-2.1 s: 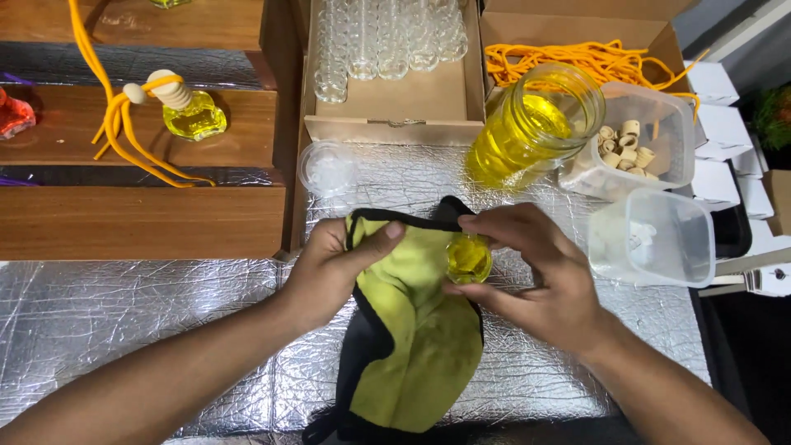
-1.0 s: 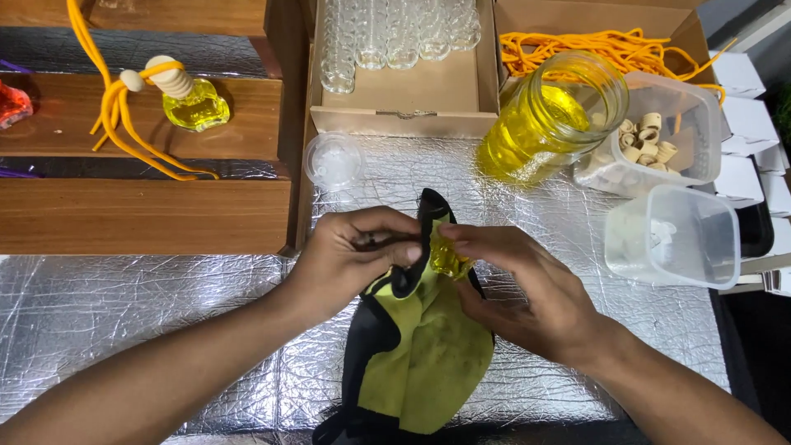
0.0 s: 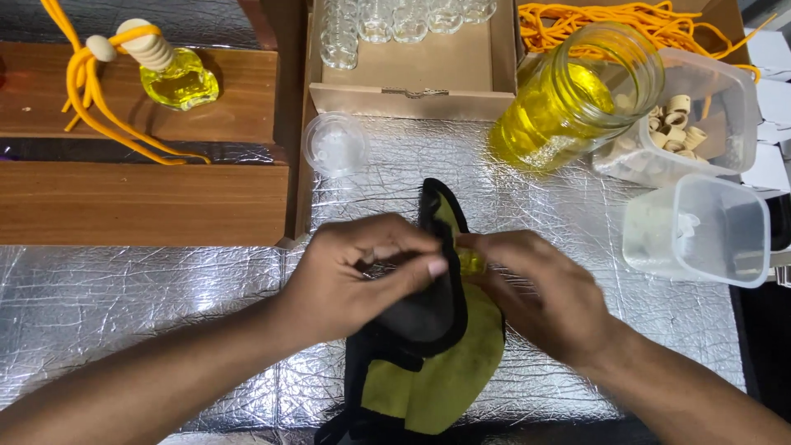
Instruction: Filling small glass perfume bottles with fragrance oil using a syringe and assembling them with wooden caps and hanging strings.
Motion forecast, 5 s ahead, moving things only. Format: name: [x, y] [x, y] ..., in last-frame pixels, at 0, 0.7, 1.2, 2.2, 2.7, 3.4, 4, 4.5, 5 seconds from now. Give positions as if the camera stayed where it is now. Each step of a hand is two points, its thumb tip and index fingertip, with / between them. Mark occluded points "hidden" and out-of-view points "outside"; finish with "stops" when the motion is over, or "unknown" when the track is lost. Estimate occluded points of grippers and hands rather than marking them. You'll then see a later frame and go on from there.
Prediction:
yellow-green and black cloth: [423, 324] [426, 323] [426, 323] [421, 315] [423, 322] [420, 335] [417, 341] [418, 334] [420, 327]
small glass bottle of yellow oil: [468, 261] [468, 257] [468, 259] [483, 244] [462, 264] [426, 283] [431, 292] [460, 262] hidden
left hand: [437, 274]/[441, 258] [436, 275]/[436, 252] [436, 272]/[437, 253] [394, 243]/[404, 215] [440, 291]/[456, 242] [430, 266]/[427, 271] [430, 236]/[417, 271] [432, 265]/[460, 240] [424, 251]/[445, 235]
right hand: [470, 287]/[466, 255] [470, 281]/[467, 240] [462, 293]/[471, 243] [510, 261]/[471, 255] [484, 280]/[454, 306] [451, 293]/[456, 280] [445, 296]/[446, 269] [477, 273]/[480, 243] [476, 281]/[483, 254]

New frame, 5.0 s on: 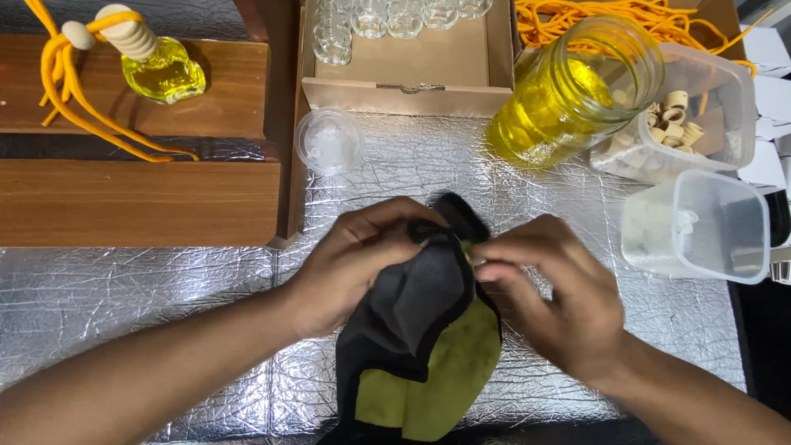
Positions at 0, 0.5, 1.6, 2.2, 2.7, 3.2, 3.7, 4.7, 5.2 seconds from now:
yellow-green and black cloth: [418, 328] [429, 333] [428, 339] [419, 333] [404, 343] [412, 331] [412, 330] [424, 325] [411, 318]
left hand: [421, 249]/[442, 232] [438, 286]/[445, 248] [454, 292]/[445, 260] [437, 272]/[459, 250] [431, 278]/[458, 257] [428, 255]/[423, 260] [440, 265]/[441, 259] [434, 253]/[449, 236] [419, 242]/[429, 233]
right hand: [475, 279]/[482, 250] [481, 255]/[470, 246] [480, 272]/[489, 269] [466, 285]/[473, 283] [471, 303]/[459, 289] [474, 277]/[470, 252] [470, 277]/[489, 250] [454, 281]/[473, 304] [466, 294]/[465, 279]

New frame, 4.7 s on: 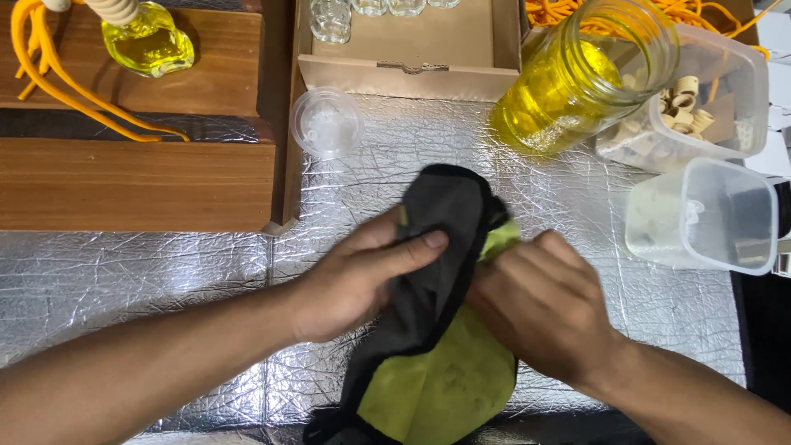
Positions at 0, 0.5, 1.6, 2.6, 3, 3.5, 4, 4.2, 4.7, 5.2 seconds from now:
yellow-green and black cloth: [430, 315] [416, 308] [421, 309] [426, 300] [444, 381] [322, 315] [46, 316] [75, 288] stops
small glass bottle of yellow oil: hidden hidden hidden [498, 206] [516, 189] [514, 189] [495, 190] [504, 185] [507, 188] [493, 189]
left hand: [438, 242]/[453, 226] [423, 230]/[433, 221] [426, 235]/[425, 233] [427, 223]/[430, 205] [470, 340]/[447, 347] [380, 367]/[404, 304] [215, 339]/[224, 309] [390, 374]/[397, 379] [475, 192]/[485, 174] [464, 212]/[465, 194]
right hand: [459, 271]/[479, 295] [472, 285]/[471, 269] [494, 242]/[488, 224] [494, 245]/[512, 182] [497, 223]/[548, 169] [499, 215]/[542, 166] [517, 207]/[492, 157] [529, 194]/[503, 155] [532, 175]/[493, 160] [514, 215]/[508, 159]

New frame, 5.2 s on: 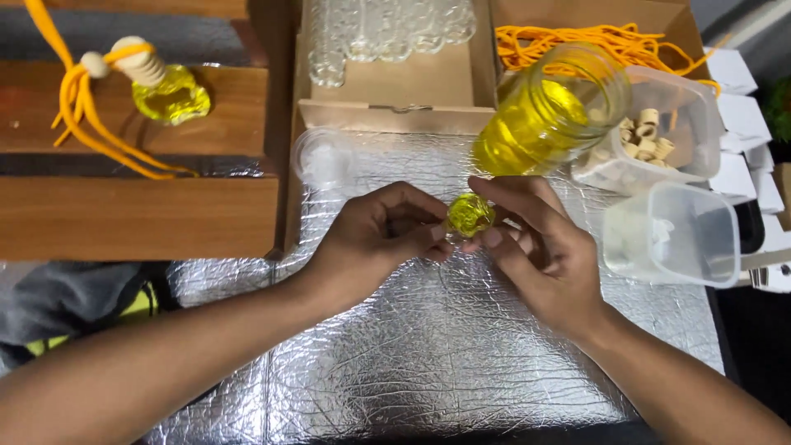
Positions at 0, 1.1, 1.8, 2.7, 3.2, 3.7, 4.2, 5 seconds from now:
small glass bottle of yellow oil: [468, 214] [447, 240] [454, 220] [439, 198] [437, 196] stops
left hand: [445, 235]/[445, 219] [440, 231]/[441, 217] [442, 228]/[441, 207] [428, 236]/[437, 181] [426, 241]/[436, 181] [424, 236]/[423, 201] [461, 319]/[489, 310] [462, 328]/[492, 317]
right hand: [487, 236]/[480, 188] [453, 265]/[446, 242] [461, 245]/[466, 208] [470, 229]/[460, 194] [473, 229]/[460, 188] [481, 227]/[474, 187] [718, 112]/[692, 112] [594, 170]/[609, 183]

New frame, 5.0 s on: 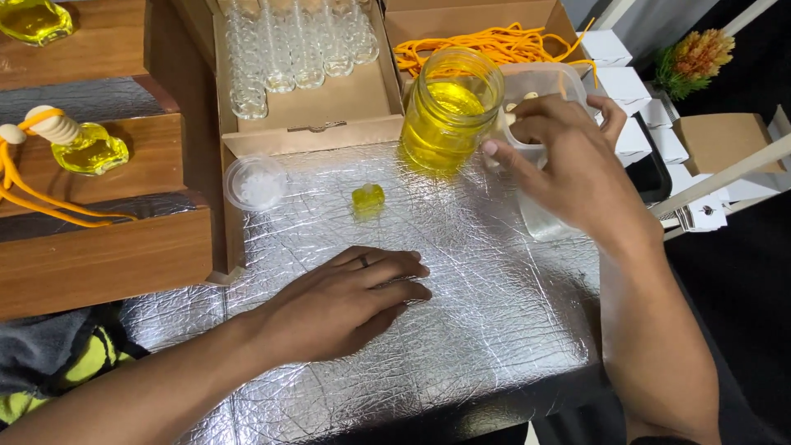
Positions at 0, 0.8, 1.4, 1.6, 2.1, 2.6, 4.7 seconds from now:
left hand: [402, 314]/[427, 299] [403, 312]/[424, 294] [404, 311]/[423, 295] [403, 310]/[422, 291] [390, 276]/[400, 237] [390, 282]/[414, 268] [392, 280]/[396, 252]
right hand: [484, 154]/[507, 163] [497, 152]/[509, 142] [491, 143]/[505, 143] [542, 91]/[544, 97] [395, 274]/[385, 263] [587, 67]/[573, 70] unknown

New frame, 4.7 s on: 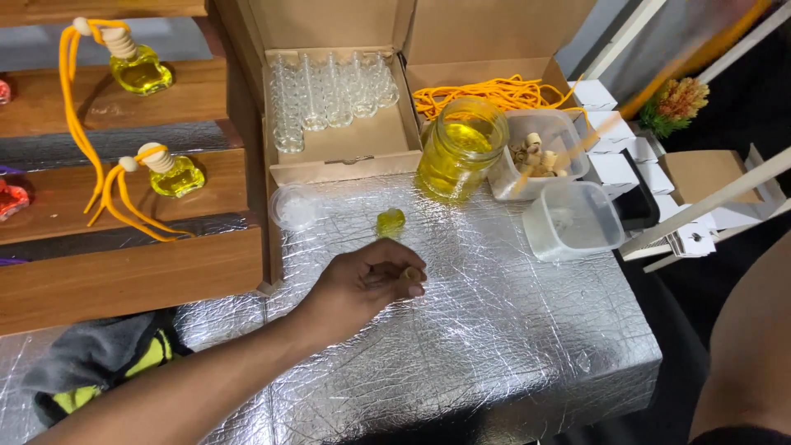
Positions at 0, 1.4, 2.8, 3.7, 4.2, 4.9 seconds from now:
orange hanging string: hidden [466, 286] [456, 293] [460, 310] [457, 311] [453, 306]
left hand: [420, 289]/[422, 265] [422, 280]/[423, 259] [419, 291]/[413, 267] [420, 287]/[405, 268] [414, 281]/[407, 266] [414, 278]/[408, 260]

